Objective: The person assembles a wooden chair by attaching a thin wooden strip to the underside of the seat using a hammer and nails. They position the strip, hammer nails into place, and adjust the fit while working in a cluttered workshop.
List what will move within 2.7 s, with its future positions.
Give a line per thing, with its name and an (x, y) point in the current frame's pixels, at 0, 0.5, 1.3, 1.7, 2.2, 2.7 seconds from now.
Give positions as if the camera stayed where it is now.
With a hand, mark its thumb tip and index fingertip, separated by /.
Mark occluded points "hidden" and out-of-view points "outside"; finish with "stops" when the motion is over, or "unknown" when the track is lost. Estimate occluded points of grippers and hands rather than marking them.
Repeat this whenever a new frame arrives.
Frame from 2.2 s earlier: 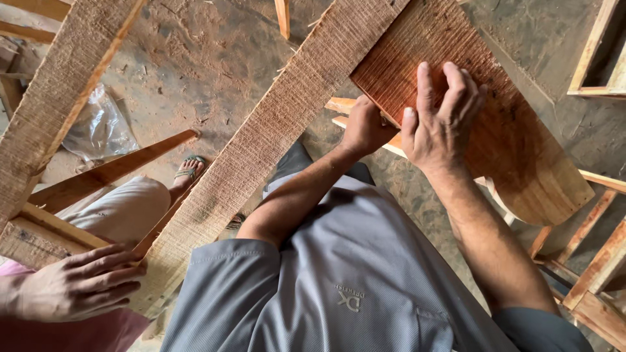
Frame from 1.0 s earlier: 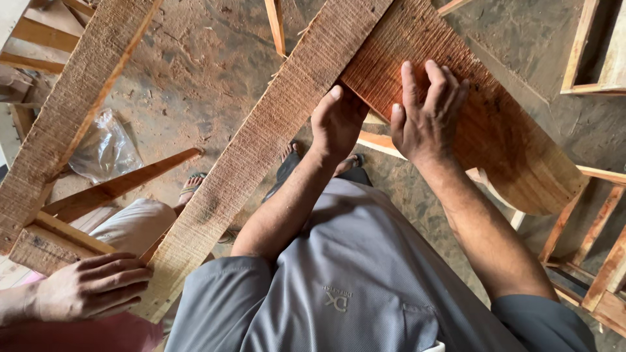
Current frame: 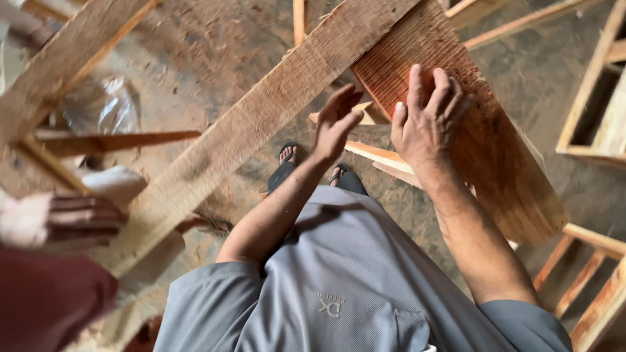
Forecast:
left hand: (357, 112)/(356, 86) (337, 157)/(327, 145) (317, 174)/(308, 167) (288, 212)/(281, 211) (310, 277)/(307, 279) (385, 311)/(387, 313)
right hand: (396, 104)/(418, 65) (398, 89)/(412, 53) (411, 78)/(420, 48) (385, 169)/(386, 132) (282, 195)/(273, 190) (324, 225)/(316, 219)

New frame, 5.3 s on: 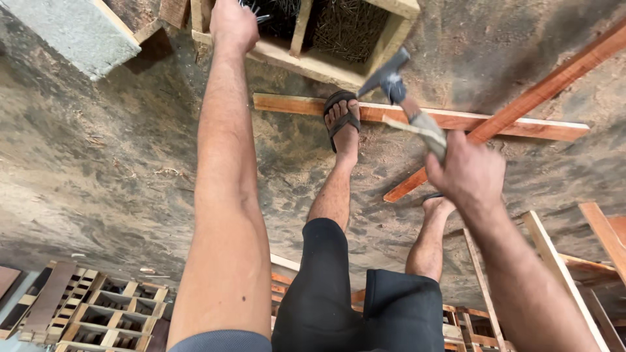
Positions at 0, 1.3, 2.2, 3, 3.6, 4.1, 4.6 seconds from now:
hammer with cloth-wrapped handle: (411, 110) (547, 347) outside outside outside outside outside
right hand: (425, 147)/(450, 148) outside/(529, 343) outside outside outside outside outside

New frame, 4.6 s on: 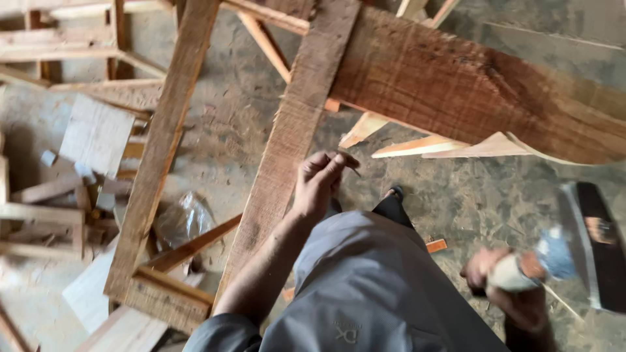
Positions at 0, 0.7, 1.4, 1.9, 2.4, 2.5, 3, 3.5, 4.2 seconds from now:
hammer with cloth-wrapped handle: (533, 264) (485, 221) (449, 151) (434, 144) (450, 159) (451, 163) (450, 174) (452, 179) (455, 182)
steel nail: (354, 171) (394, 96) hidden hidden hidden (393, 106) stops
left hand: (343, 155)/(352, 163) (393, 97)/(389, 95) (396, 105)/(391, 100) (398, 106)/(393, 100) (374, 103)/(375, 95) (368, 130)/(366, 125) (386, 136)/(377, 109) (386, 133)/(376, 95) (390, 126)/(391, 106)
right hand: (485, 298)/(485, 280) (473, 239)/(464, 235) (451, 176)/(433, 183) (438, 161)/(425, 177) (458, 173)/(437, 184) (459, 178)/(439, 187) (457, 188)/(438, 196) (457, 193)/(440, 201) (461, 196)/(443, 203)

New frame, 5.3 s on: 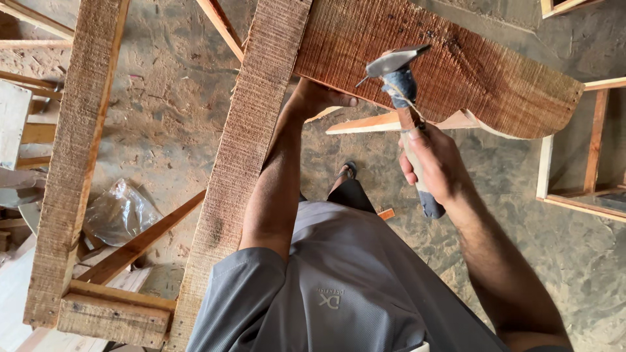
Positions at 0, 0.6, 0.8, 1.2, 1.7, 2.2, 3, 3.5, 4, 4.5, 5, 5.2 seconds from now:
hammer with cloth-wrapped handle: (408, 118) (411, 121) (414, 122) (405, 120) (415, 125) (587, 210) (517, 137) (575, 177) (392, 125) (419, 148) (426, 145) (435, 155)
wide orange-yellow wooden strip: (325, 112) (326, 113) (326, 112) (324, 113) (324, 114) (325, 113) (331, 105) stops
steel nail: hidden hidden hidden hidden hidden hidden hidden hidden hidden (338, 181) (337, 146) (337, 128)
left hand: (357, 101)/(356, 77) (357, 106)/(358, 80) (359, 101)/(358, 80) (359, 103)/(358, 79) (358, 102)/(356, 81) (356, 102)/(355, 77) (353, 110)/(329, 82) (354, 101)/(329, 77) (337, 110)/(309, 97) (334, 181)/(338, 185) (327, 189)/(329, 189) (332, 194)/(333, 197)
right hand: (416, 132)/(405, 148) (415, 136)/(406, 157) (428, 138)/(410, 157) (418, 136)/(405, 156) (420, 133)/(406, 157) (584, 185)/(505, 197) (498, 156)/(463, 168) (465, 141)/(439, 154) (390, 130)/(390, 145) (423, 152)/(416, 170) (429, 143)/(418, 161) (437, 162)/(424, 179)

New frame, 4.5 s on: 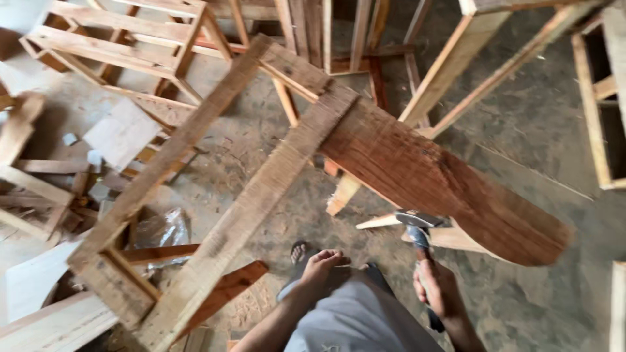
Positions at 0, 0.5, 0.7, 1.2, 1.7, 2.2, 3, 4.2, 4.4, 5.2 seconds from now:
hammer with cloth-wrapped handle: (424, 256) (431, 256) (435, 266) (419, 280) (418, 264) (388, 201) (392, 247) (402, 228) (413, 211) (515, 262)
steel nail: (343, 266) (347, 230) (349, 213) (355, 162) (357, 166) (360, 169) (365, 173) stops
left hand: (341, 265)/(343, 270) (333, 271)/(335, 272) (335, 277)/(336, 281) (360, 166)/(361, 161) (362, 168)/(361, 165) (364, 175)/(363, 171) (351, 202)/(343, 174) (373, 199)/(353, 177) (346, 162)/(347, 171) (345, 152)/(354, 152)
right hand: (427, 262)/(418, 278) (433, 254)/(421, 270) (434, 272)/(421, 288) (421, 287)/(403, 303) (419, 267)/(405, 281) (388, 207)/(386, 228) (391, 253)/(414, 256) (397, 236)/(408, 249) (411, 226)/(410, 249) (467, 223)/(444, 244)

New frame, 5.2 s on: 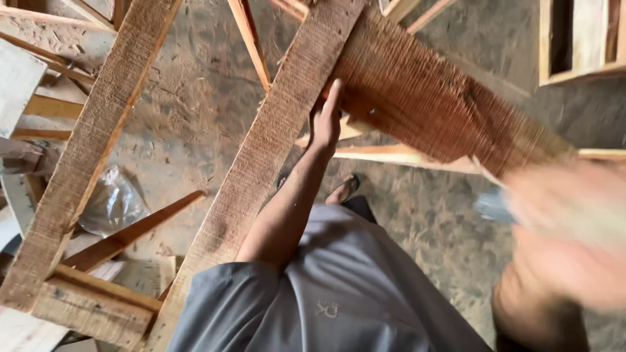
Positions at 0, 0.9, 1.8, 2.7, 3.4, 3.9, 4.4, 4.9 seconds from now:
hammer with cloth-wrapped handle: (587, 217) (400, 156) (489, 138) (494, 131) stops
wide orange-yellow wooden strip: (344, 129) (343, 129) (323, 130) stops
thin pale wooden strip: (381, 154) (381, 154) (381, 154) (417, 154) (411, 156) (410, 154) (405, 153) (406, 150)
left hand: (335, 83)/(341, 79) (335, 82)/(339, 90) (620, 331)/outside (432, 149)/(427, 140) (433, 147)/(423, 135) (430, 146)/(425, 138) (423, 153)/(407, 131) (427, 142)/(423, 134)
right hand: (521, 173)/(487, 195) (406, 164)/(404, 190) (491, 155)/(518, 140) (505, 119)/(502, 117) (499, 118)/(497, 115) (497, 117)/(497, 113) stops

